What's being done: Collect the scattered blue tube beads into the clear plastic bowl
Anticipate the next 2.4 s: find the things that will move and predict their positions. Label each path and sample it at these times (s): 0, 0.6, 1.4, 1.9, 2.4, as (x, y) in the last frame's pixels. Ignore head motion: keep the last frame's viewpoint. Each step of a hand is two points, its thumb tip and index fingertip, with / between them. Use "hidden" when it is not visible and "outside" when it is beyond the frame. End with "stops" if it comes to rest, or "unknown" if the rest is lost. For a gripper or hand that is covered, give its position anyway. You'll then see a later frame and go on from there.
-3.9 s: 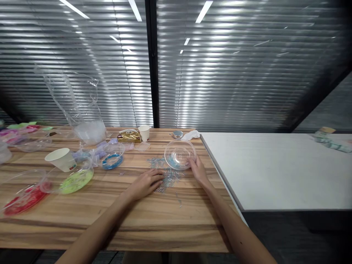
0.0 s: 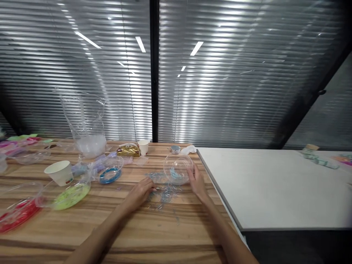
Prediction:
right hand: (188, 167)/(188, 161) (194, 167)/(187, 167) (195, 170)/(189, 168) (193, 168)/(189, 170) (196, 168)/(193, 166)

